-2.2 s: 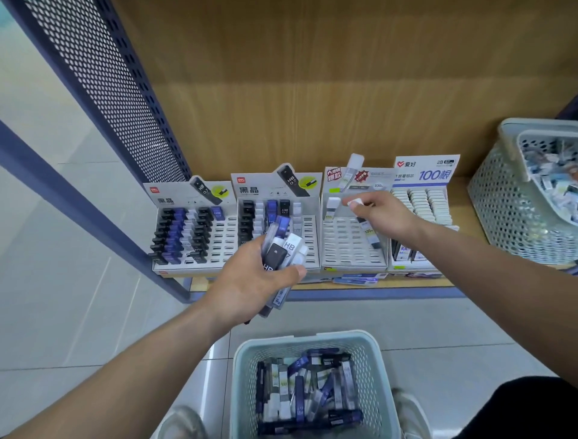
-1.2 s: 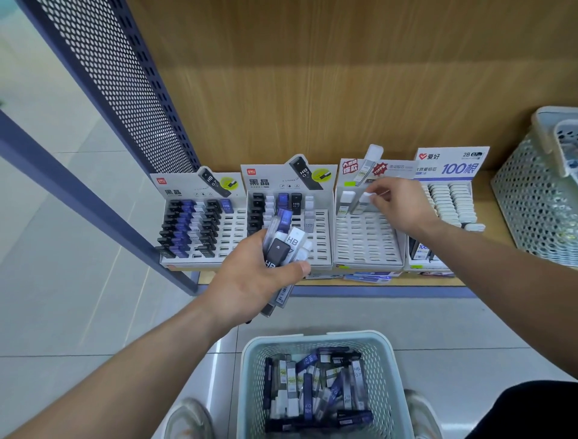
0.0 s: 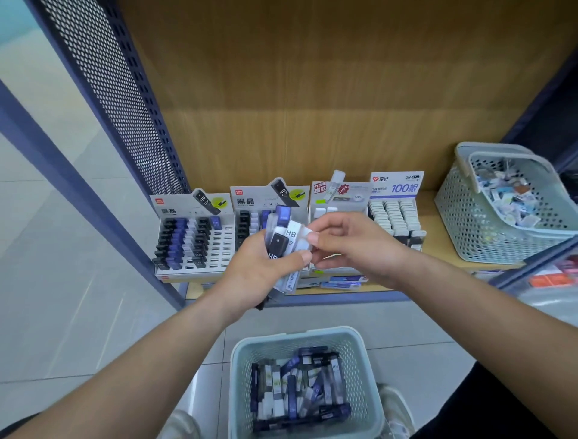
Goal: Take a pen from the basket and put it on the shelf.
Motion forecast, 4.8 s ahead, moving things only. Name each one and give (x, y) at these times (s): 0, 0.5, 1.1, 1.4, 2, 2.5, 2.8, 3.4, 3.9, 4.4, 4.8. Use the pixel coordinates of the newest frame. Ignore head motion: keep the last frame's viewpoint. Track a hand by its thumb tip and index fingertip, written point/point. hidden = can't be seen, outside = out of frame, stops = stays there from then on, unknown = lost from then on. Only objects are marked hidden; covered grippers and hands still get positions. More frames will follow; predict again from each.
bunch of pencil lead cases: (283, 248) (272, 249) (267, 252) (268, 253) (281, 250) (274, 251) (276, 246) (277, 250) (277, 253) (256, 260) (170, 273)
white-capped lead case: (302, 246) (303, 245) (350, 219) (352, 220) (342, 217) stops
clear HB lead case: hidden hidden hidden (277, 265) (289, 261) (281, 264) (285, 258) (307, 258) (311, 251) (308, 250) (237, 255)
clear HB lead case: (291, 236) (276, 228) (273, 235) (275, 241) (287, 237) (280, 240) (283, 236) (288, 241) (288, 247) (267, 255) (181, 270)
blue lead case: (283, 216) (272, 211) (268, 219) (271, 224) (283, 221) (275, 223) (278, 218) (286, 221) (285, 228) (264, 236) (176, 250)
black HB lead case: (276, 249) (264, 242) (260, 245) (263, 251) (276, 247) (269, 250) (272, 244) (274, 248) (274, 254) (252, 261) (165, 278)
left hand: (308, 253)/(306, 241) (296, 243)/(292, 243) (287, 257)/(280, 253) (291, 259)/(283, 259) (301, 256)/(292, 253) (293, 259)/(287, 255) (298, 252)/(295, 248) (305, 256)/(301, 253) (301, 266)/(293, 260) (278, 270)/(271, 265) (194, 282)/(185, 279)
right hand: (307, 237)/(306, 239) (314, 222)/(309, 220) (364, 205)/(360, 203) (360, 214)/(360, 212) (348, 210)/(346, 210) (349, 218)/(346, 209) (314, 225)/(315, 232) (319, 242)/(320, 240) (313, 245)/(310, 227) (312, 237)/(311, 229) (242, 248)/(242, 240)

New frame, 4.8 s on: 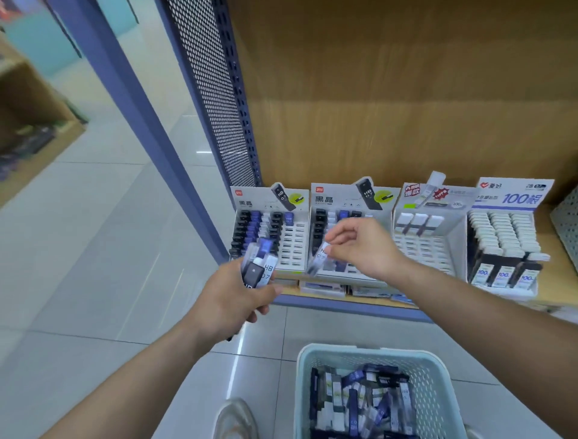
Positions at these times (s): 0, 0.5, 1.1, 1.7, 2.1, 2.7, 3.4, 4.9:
bunch of pencil lead cases: (257, 272) (187, 284) (187, 273) (223, 271) (199, 271) (163, 293) (174, 289) (285, 267)
clear HB lead case: (319, 258) (261, 244) (256, 246) hidden hidden hidden hidden hidden
clear HB lead case: (268, 270) (198, 279) (198, 266) (237, 262) (266, 232) (258, 254) (260, 253) hidden
blue lead case: (265, 248) (191, 258) (189, 247) (229, 241) (206, 245) (171, 267) (182, 262) (337, 252)
white-capped lead case: hidden hidden hidden hidden (210, 266) (173, 288) (184, 283) (300, 255)
black HB lead case: (253, 276) (182, 288) (183, 278) (220, 274) (198, 276) (159, 297) (170, 291) (286, 259)
clear HB lead case: (250, 254) (179, 267) (177, 257) (212, 250) (190, 254) (154, 276) (165, 270) (282, 237)
left hand: (280, 283)/(272, 279) (215, 288)/(206, 282) (214, 279)/(207, 277) (259, 280)/(249, 282) (229, 281)/(222, 280) (187, 300)/(178, 298) (198, 293)/(190, 293) (317, 266)/(317, 262)
right hand: (324, 251)/(326, 243) (263, 241)/(259, 239) (254, 241)/(251, 240) (240, 258)/(242, 248) (278, 219)/(283, 216) (260, 250)/(259, 250) (262, 249)/(260, 249) (357, 236)/(359, 236)

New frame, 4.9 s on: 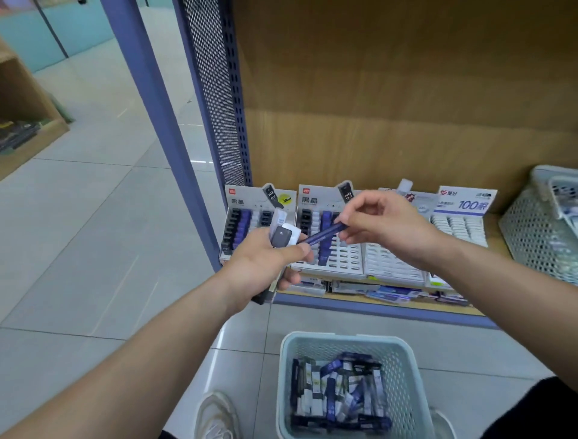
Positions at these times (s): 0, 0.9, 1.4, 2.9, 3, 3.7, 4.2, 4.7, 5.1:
bunch of pencil lead cases: (279, 246) (281, 252) (292, 244) (287, 241) (288, 240) (313, 241) (332, 245) (343, 251) (342, 250)
blue lead case: (323, 234) (373, 232) (367, 224) (357, 224) stops
white-capped lead case: (293, 236) (293, 246) (305, 239) (301, 235) (302, 235) (346, 239) (378, 242) (426, 232) (425, 223)
black HB lead case: (280, 240) (280, 251) (292, 243) (286, 240) (287, 238) (314, 238) (334, 246) (345, 253) (344, 252)
clear HB lead case: (277, 221) (280, 233) (292, 225) (286, 221) (287, 220) (315, 218) (337, 226) (348, 235) (346, 236)
left hand: (306, 246)/(306, 242) (300, 256)/(294, 254) (312, 250)/(305, 249) (309, 248)/(301, 248) (311, 248)/(303, 248) (344, 244)/(337, 249) (362, 259)/(352, 252) (363, 259)/(361, 251) (352, 254)/(359, 253)
right hand: (340, 221)/(342, 221) (377, 218)/(377, 211) (377, 220)/(374, 215) (365, 223)/(357, 218) (361, 222)/(356, 219) (356, 228)/(358, 229) (380, 220)/(389, 221) (428, 226)/(430, 218) (428, 223)/(428, 223)

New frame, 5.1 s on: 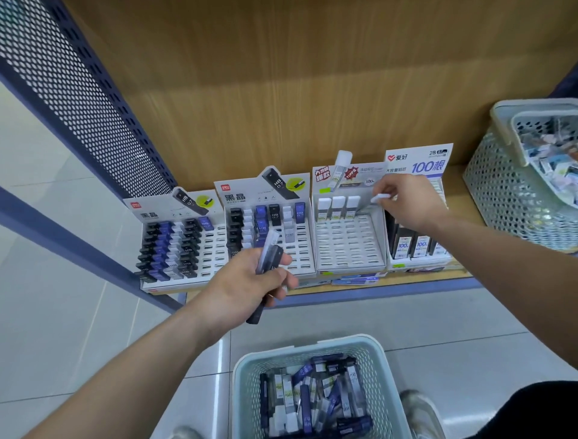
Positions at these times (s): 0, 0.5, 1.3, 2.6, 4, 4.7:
black HB lead case: (269, 267) (273, 259) (266, 258) (313, 220) (276, 217) (276, 218)
clear HB lead case: (268, 246) (270, 245) (260, 241) (201, 245) (178, 254) (243, 261)
left hand: (279, 268)/(289, 264) (282, 260)/(292, 259) (276, 255)/(286, 257) (202, 266)/(206, 246) (171, 275)/(175, 262) (239, 285)/(243, 273)
right hand: (377, 199)/(377, 199) (376, 204)/(374, 202) (366, 209)/(366, 201) (326, 203)/(325, 202) (269, 215)/(268, 209) (236, 246)/(239, 255)

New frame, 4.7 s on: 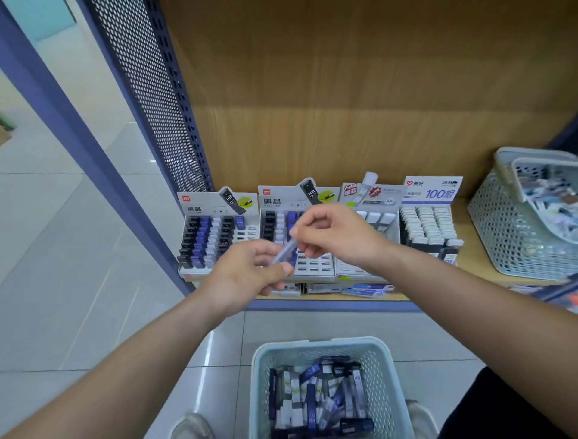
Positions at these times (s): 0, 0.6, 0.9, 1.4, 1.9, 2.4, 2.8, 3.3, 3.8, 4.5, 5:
clear HB lead case: (285, 252) (327, 233) (341, 229) (315, 243) stops
bunch of dark and blue lead cases: hidden hidden hidden hidden hidden hidden hidden (351, 429) (350, 425) (347, 423) (352, 413)
left hand: (289, 267)/(291, 258) (300, 253)/(296, 245) (283, 261)/(277, 244) (277, 267)/(271, 250) (276, 270)/(270, 253) (280, 328)/(274, 309) (299, 399)/(291, 371) (315, 415)/(302, 382) outside/(330, 426) outside/(327, 418) (344, 410)/(343, 392)
right hand: (291, 234)/(295, 240) (340, 213)/(343, 207) (346, 220)/(349, 217) (325, 239)/(323, 236) (322, 236)/(318, 236) (354, 305)/(354, 291) (378, 381)/(384, 358) (378, 378)/(386, 370) (384, 375)/(388, 374) stops

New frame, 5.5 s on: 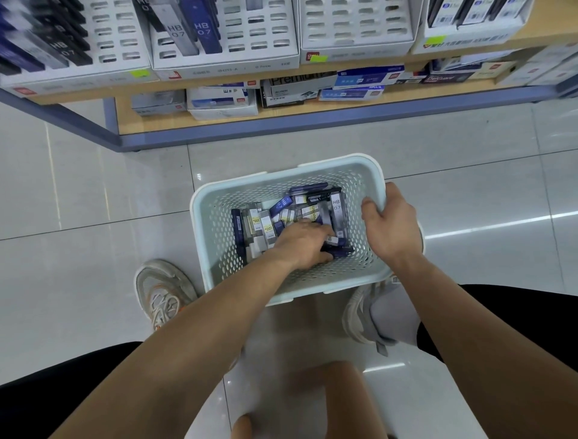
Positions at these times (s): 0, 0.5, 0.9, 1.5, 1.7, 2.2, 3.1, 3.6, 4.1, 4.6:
pale blue plastic basket: (291, 229) (290, 231) (288, 232) (289, 232) (289, 232) (297, 244) stops
bunch of dark and blue lead cases: (332, 246) (331, 248) (332, 248) (330, 244) (331, 243) (315, 220) hidden hidden (148, 50) (94, 50)
clear HB lead case: hidden hidden hidden hidden hidden (330, 229) (346, 157) (322, 100) (276, 38) (274, 24)
left hand: (333, 254)/(328, 231) (332, 258)/(321, 244) (332, 261)/(325, 239) (333, 267)/(326, 248) (332, 267)/(325, 248) (326, 239)/(321, 220) (263, 165)/(249, 109) (243, 126)/(216, 116) (244, 107)/(221, 100) (204, 97)/(182, 95)
right hand: (370, 198)/(374, 199) (370, 197)/(373, 199) (371, 197)/(375, 200) (369, 198)/(373, 200) (369, 197)/(373, 200) (371, 194)/(389, 172) unknown

